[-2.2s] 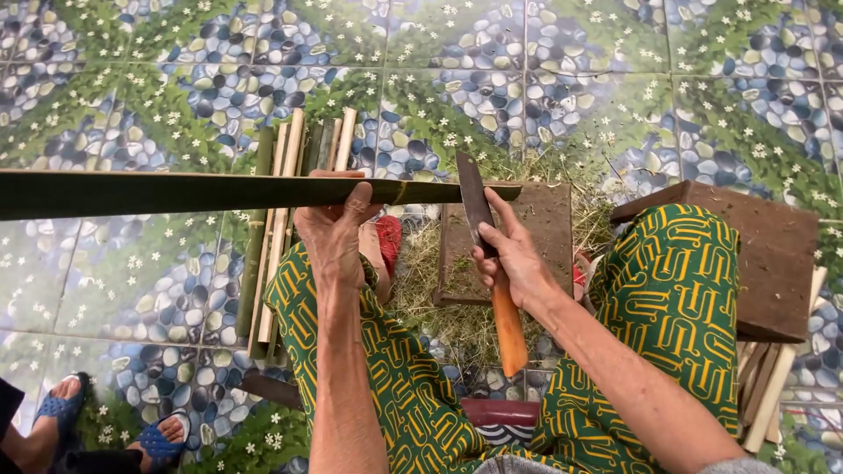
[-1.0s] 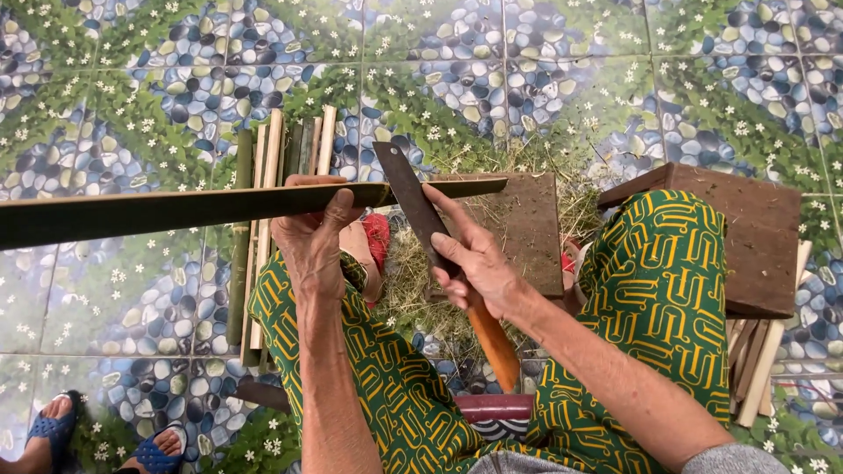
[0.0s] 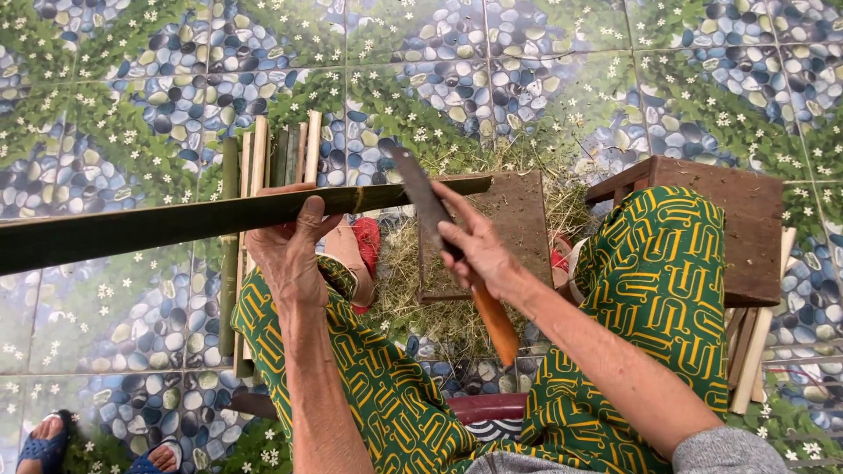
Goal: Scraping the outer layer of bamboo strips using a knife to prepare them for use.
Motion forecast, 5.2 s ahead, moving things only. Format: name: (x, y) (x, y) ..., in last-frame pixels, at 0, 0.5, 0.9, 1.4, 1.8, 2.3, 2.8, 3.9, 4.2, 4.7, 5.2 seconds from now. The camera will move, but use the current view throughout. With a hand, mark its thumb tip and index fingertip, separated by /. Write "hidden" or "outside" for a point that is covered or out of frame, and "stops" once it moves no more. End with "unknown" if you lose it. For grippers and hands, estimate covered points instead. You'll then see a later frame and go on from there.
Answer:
long green bamboo strip: (237, 216) (230, 215) (230, 215) (233, 216) (236, 215) (247, 206) (254, 213) (259, 213) stops
knife with orange wooden handle: (453, 253) (454, 251) (455, 249) (425, 263) (443, 252) (506, 249) (505, 257) (491, 227) (492, 222) (478, 219) (471, 228)
left hand: (317, 196)/(307, 194) (314, 192)/(304, 188) (314, 192)/(304, 188) (317, 194)/(307, 190) (314, 193)/(300, 186) (301, 195)/(279, 190) (290, 194)/(265, 198) (296, 205)/(266, 198) (290, 208)/(263, 199) (293, 205)/(264, 198) (293, 216)/(264, 197)
right hand: (437, 221)/(438, 182) (438, 218)/(437, 179) (442, 219)/(442, 180) (411, 242)/(403, 198) (425, 223)/(420, 184) (501, 221)/(501, 223) (498, 228)/(497, 236) (490, 228)/(493, 253) (498, 238)/(510, 232) (491, 231)/(480, 206) (482, 234)/(472, 216)

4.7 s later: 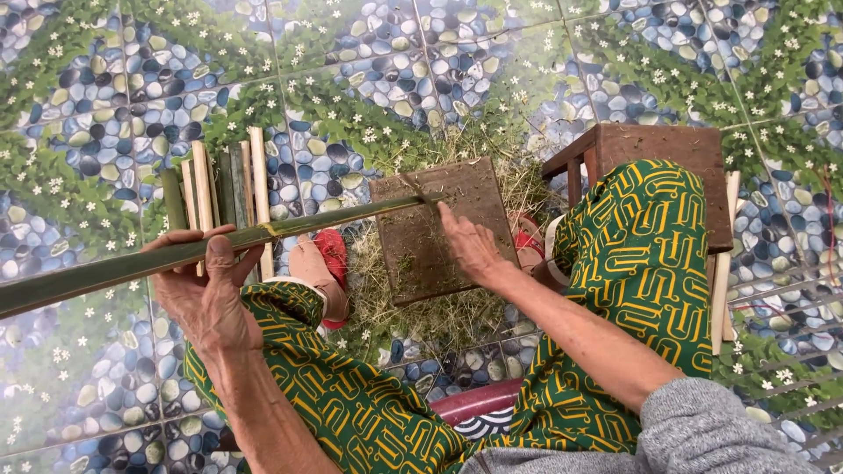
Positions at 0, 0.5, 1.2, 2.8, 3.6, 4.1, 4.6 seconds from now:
long green bamboo strip: (182, 254) (187, 256) (186, 261) (201, 276) (193, 270) (220, 251) (258, 250)
knife with orange wooden handle: (436, 211) (430, 221) (437, 215) (437, 218) (462, 217) (494, 231) (462, 194)
left hand: (219, 239)/(187, 235) (220, 250)/(187, 235) (227, 255)/(189, 236) (245, 273)/(219, 253) (223, 262)/(196, 247) (234, 235)/(220, 230) (284, 227)/(270, 221)
right hand: (451, 221)/(437, 197) (441, 226)/(429, 209) (451, 228)/(430, 202) (443, 216)/(442, 225) (465, 215)/(461, 211) (470, 203)/(478, 179) (461, 196)/(460, 175)

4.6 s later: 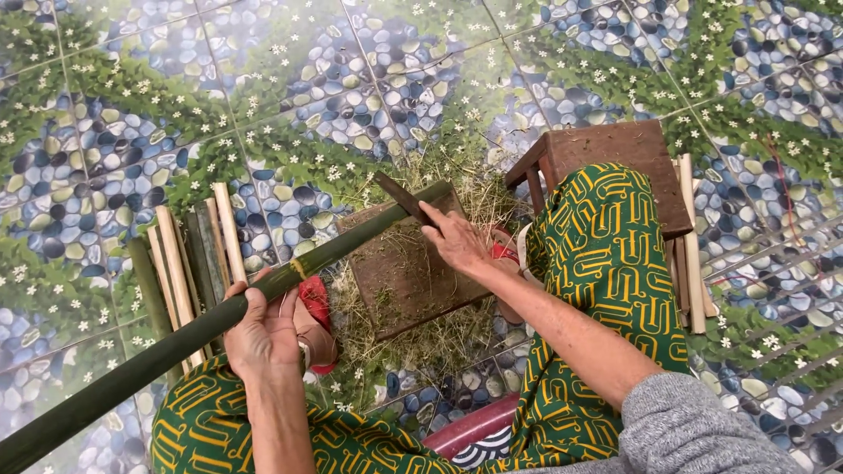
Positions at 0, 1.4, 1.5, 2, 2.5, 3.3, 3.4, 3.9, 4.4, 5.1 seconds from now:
long green bamboo strip: (224, 316) (224, 313) (219, 313) (214, 312) (204, 320) (214, 317) (214, 316) (204, 315) (141, 308) (168, 303)
knife with orange wooden handle: (428, 221) (436, 203) (460, 203) (451, 201) (444, 205) (463, 208) (427, 215) (454, 209) (443, 225) (452, 259)
left hand: (248, 288)/(233, 284) (243, 289)/(229, 286) (241, 288)/(227, 285) (242, 284)/(227, 281) (245, 285)/(227, 284) (235, 291)/(222, 288) (236, 291)/(222, 288) (257, 278)/(240, 280) (240, 268)/(230, 263) (224, 277)/(195, 275)
right hand: (427, 224)/(423, 203) (439, 218)/(435, 199) (452, 211)/(450, 195) (446, 208)/(443, 190) (440, 215)/(437, 197) (449, 217)/(446, 202) (439, 224)/(435, 207) (455, 221)/(454, 208) (428, 216)/(423, 202) (441, 234)/(452, 225)

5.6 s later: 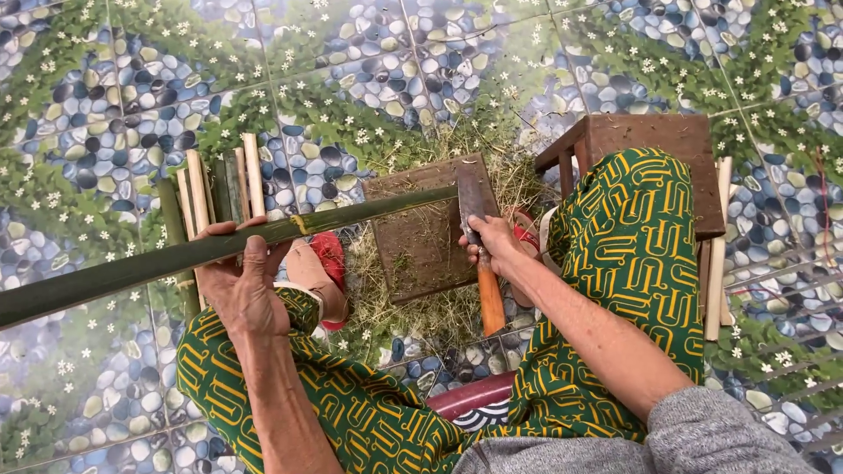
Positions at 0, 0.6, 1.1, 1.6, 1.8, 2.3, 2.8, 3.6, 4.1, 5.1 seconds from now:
long green bamboo strip: (211, 249) (207, 251) (209, 248) (206, 248) (204, 252) (207, 250) (216, 255) (229, 256) (235, 253) (269, 209)
knife with orange wooden handle: (478, 246) (473, 260) (471, 257) (467, 262) (467, 256) (451, 270) (448, 266) (429, 280) (454, 252) (460, 239)
left hand: (253, 232)/(226, 229) (255, 232)/(228, 232) (261, 227)/(234, 228) (262, 227)/(232, 227) (265, 228)/(235, 228) (262, 227)/(231, 230) (279, 227)/(250, 229) (299, 221)/(271, 224) (298, 223)/(269, 221) (324, 192)/(302, 187)
right hand: (475, 217)/(473, 221) (461, 226)/(459, 229) (453, 226)/(454, 231) (453, 227)/(455, 232) (453, 224)/(453, 220) (432, 231)/(437, 195) (422, 229)/(425, 190) (407, 244)/(406, 206) (439, 209)/(438, 217) (450, 201)/(441, 203)

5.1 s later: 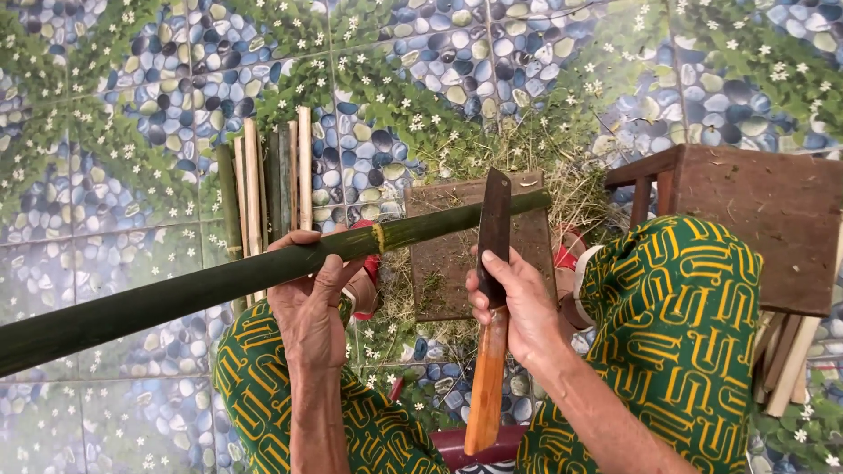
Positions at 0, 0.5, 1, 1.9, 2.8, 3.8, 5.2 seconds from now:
long green bamboo strip: (270, 269) (267, 284) (204, 336) (200, 335) (238, 330) (200, 342) (202, 350)
knife with orange wooden handle: (491, 303) (485, 301) (515, 314) (510, 293) (491, 307) (495, 302) (475, 314)
left hand: (335, 251)/(312, 240) (327, 262)/(307, 250) (257, 306)/(252, 300) (242, 309)/(233, 307) (251, 321)/(223, 308) (266, 310)/(247, 305) (274, 318)/(243, 311)
right hand: (488, 258)/(478, 253) (479, 270)/(477, 257) (502, 275)/(495, 262) (497, 253)/(502, 263) (477, 269)/(477, 272) (476, 263)/(483, 227) (447, 278)/(453, 233)

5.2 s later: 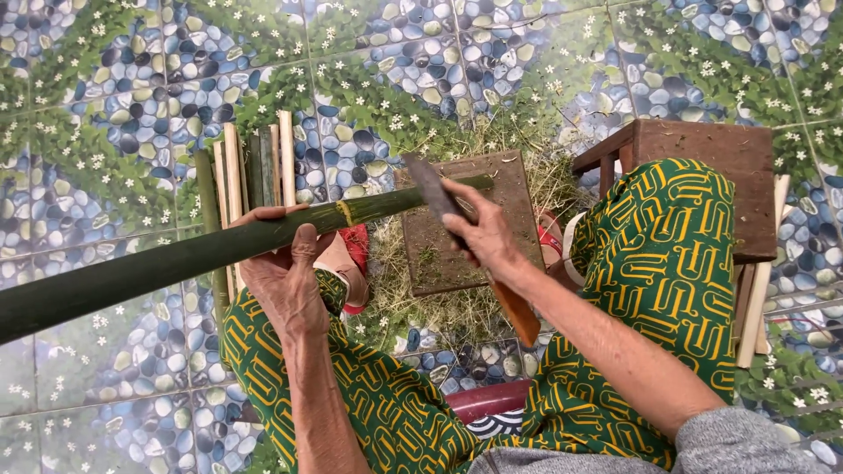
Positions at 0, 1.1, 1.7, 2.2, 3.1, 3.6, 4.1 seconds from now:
knife with orange wooden handle: (469, 248) (473, 254) (468, 263) (441, 212) (419, 235) (422, 226) (434, 218)
left hand: (304, 215)/(275, 212) (311, 212)/(282, 208) (317, 215)/(295, 209) (311, 211)/(283, 207) (326, 214)/(295, 213) (322, 213)/(293, 212) (336, 212)/(306, 212)
right hand: (442, 215)/(444, 177) (444, 219)/(446, 184) (446, 227)/(451, 220) (444, 219)/(437, 198) (421, 235)/(412, 212) (423, 233)/(415, 208) (432, 227)/(428, 205)

